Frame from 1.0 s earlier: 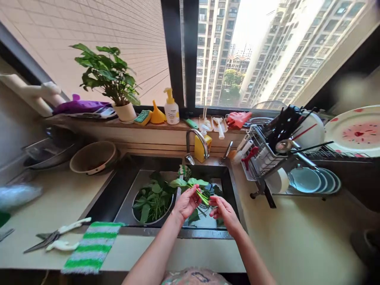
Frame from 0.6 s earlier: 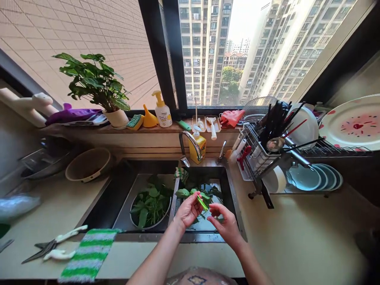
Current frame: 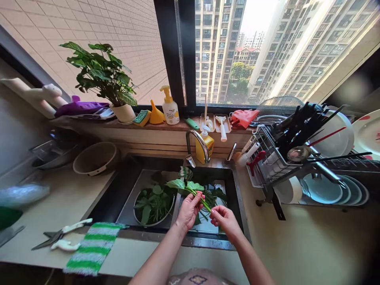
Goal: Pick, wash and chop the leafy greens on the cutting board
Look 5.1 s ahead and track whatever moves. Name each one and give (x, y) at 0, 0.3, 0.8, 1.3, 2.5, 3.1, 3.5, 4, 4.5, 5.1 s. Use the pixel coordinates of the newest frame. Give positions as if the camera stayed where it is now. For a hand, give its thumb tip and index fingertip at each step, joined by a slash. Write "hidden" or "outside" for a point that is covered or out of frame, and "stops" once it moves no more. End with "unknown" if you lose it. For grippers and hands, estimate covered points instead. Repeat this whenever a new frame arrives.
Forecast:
bunch of leafy green stems: (192, 191) (194, 192) (198, 199) (200, 202) (194, 203) (193, 202) (193, 203) (194, 207) (192, 198) (193, 199)
left hand: (201, 195)/(200, 193) (201, 197)/(200, 195) (200, 197)/(199, 198) (203, 203)/(205, 202) (195, 198)/(195, 200) (201, 204)/(199, 203) (203, 207)/(199, 206) (203, 223)/(202, 219) (197, 205)/(198, 200) (201, 208)/(201, 205)
right hand: (211, 210)/(212, 214) (214, 209)/(214, 211) (213, 215)/(210, 210) (209, 221)/(206, 224) (207, 216)/(202, 213) (210, 218)/(205, 215) (208, 219)/(207, 223) (230, 182)/(233, 185) (210, 211)/(209, 213) (206, 217)/(207, 220)

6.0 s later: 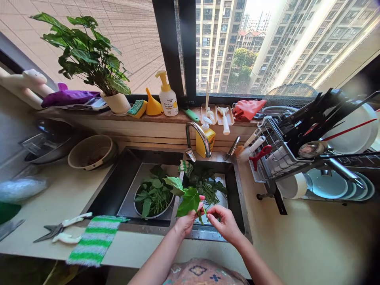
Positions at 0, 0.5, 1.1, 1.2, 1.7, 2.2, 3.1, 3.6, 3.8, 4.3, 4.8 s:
bunch of leafy green stems: (188, 199) (191, 199) (200, 202) (197, 206) (184, 194) (188, 189) (198, 198) (197, 193) (194, 189) (185, 194) (194, 189)
left hand: (203, 203)/(202, 199) (203, 204)/(203, 201) (207, 221)/(209, 218) (206, 221)/(206, 219) (197, 194)/(195, 193) (196, 194)/(195, 195) (207, 202)/(206, 209) (203, 192)/(202, 195) (202, 195)/(200, 194) (205, 197)/(202, 198) (204, 191)/(202, 194)
right hand: (208, 215)/(207, 217) (211, 216)/(209, 221) (217, 179)/(219, 182) (223, 170)/(225, 172) (209, 211)/(208, 211) (204, 212)/(208, 218) (205, 223)/(205, 229) (209, 214)/(210, 219) (212, 210)/(212, 214) (214, 204)/(211, 209) (213, 208)/(210, 212)

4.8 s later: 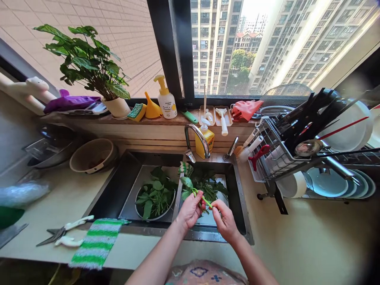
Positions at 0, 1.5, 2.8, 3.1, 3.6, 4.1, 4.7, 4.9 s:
bunch of leafy green stems: (194, 191) (187, 191) (210, 204) (190, 189) (188, 190) (186, 191) (205, 195) (200, 196)
left hand: (204, 192)/(202, 196) (202, 195)/(199, 199) (206, 221)/(202, 225) (197, 198)/(196, 204) (200, 198)/(198, 203) (204, 201)/(200, 205) (202, 208)/(199, 214) (199, 203)/(196, 209)
right hand: (213, 210)/(209, 213) (210, 214)/(209, 213) (238, 160)/(240, 163) (222, 182)/(223, 181) (208, 218)/(203, 218) (208, 218)/(206, 223) (245, 176)/(247, 177) (253, 180)/(255, 180)

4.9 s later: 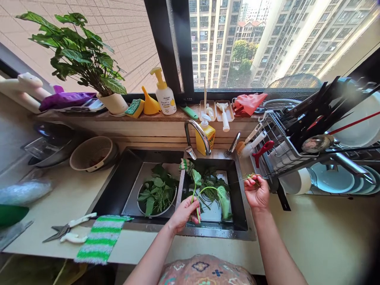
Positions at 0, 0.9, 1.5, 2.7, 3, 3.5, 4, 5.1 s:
bunch of leafy green stems: (202, 192) (196, 186) (197, 191) (199, 181) (209, 194) (200, 189) (199, 191) (196, 185)
left hand: (201, 200)/(198, 205) (207, 198)/(203, 202) (196, 197)/(197, 202) (211, 197)/(206, 199) (212, 206)/(208, 209) (205, 196)/(203, 200) (207, 195)/(205, 201) (202, 196)/(200, 200)
right hand: (256, 176)/(258, 176) (210, 215)/(207, 219) (248, 171)/(250, 172) (212, 215)/(209, 218) (221, 187)/(222, 188) (226, 192)/(225, 193) (212, 214)/(211, 218) (214, 206)/(213, 207)

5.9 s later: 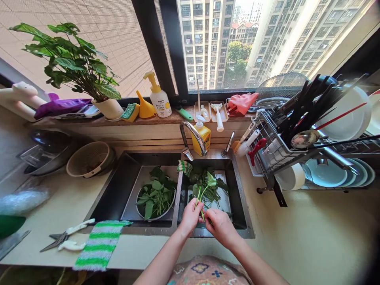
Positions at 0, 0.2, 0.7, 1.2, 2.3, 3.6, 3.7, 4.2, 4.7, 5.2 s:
bunch of leafy green stems: (202, 192) (202, 192) (200, 190) (203, 191) (194, 184) (151, 187) (152, 188) hidden hidden hidden
left hand: (206, 202)/(201, 207) (205, 203)/(203, 208) (204, 200)/(200, 205) (207, 203)/(204, 208) (200, 198)/(199, 202) (152, 193)/(153, 195) (155, 195)/(154, 196) (184, 198)/(186, 197) (197, 204)/(197, 205) (198, 192)/(196, 196)
right hand: (207, 218)/(205, 223) (213, 205)/(212, 210) (208, 219)/(206, 222) (210, 212)/(210, 216) (207, 215)/(204, 217) (205, 198)/(207, 201) (205, 198)/(207, 202) (203, 203)/(202, 205) (198, 205)/(199, 207) (205, 199)/(206, 203)

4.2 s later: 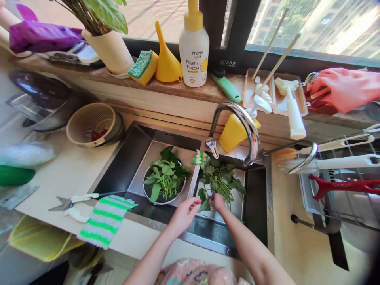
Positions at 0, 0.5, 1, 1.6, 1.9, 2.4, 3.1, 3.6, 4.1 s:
single leafy green stem: (205, 196) (207, 198) (214, 203) (212, 210) (211, 210) (218, 219) (214, 213) (217, 217) (212, 210)
left hand: (199, 205)/(201, 202) (210, 208)/(210, 209) (218, 201)/(213, 203) (225, 220)/(215, 218) (224, 220)/(215, 220) (224, 233)/(217, 228) (219, 214)/(212, 214) (226, 228)/(218, 223) (214, 227)/(207, 224)
right hand: (213, 200)/(211, 200) (209, 203)/(209, 205) (227, 216)/(225, 217) (228, 242)/(224, 243) (228, 242)/(224, 244) (240, 213)/(240, 214) (225, 232)/(224, 232) (226, 233)/(225, 237) (283, 200)/(282, 200)

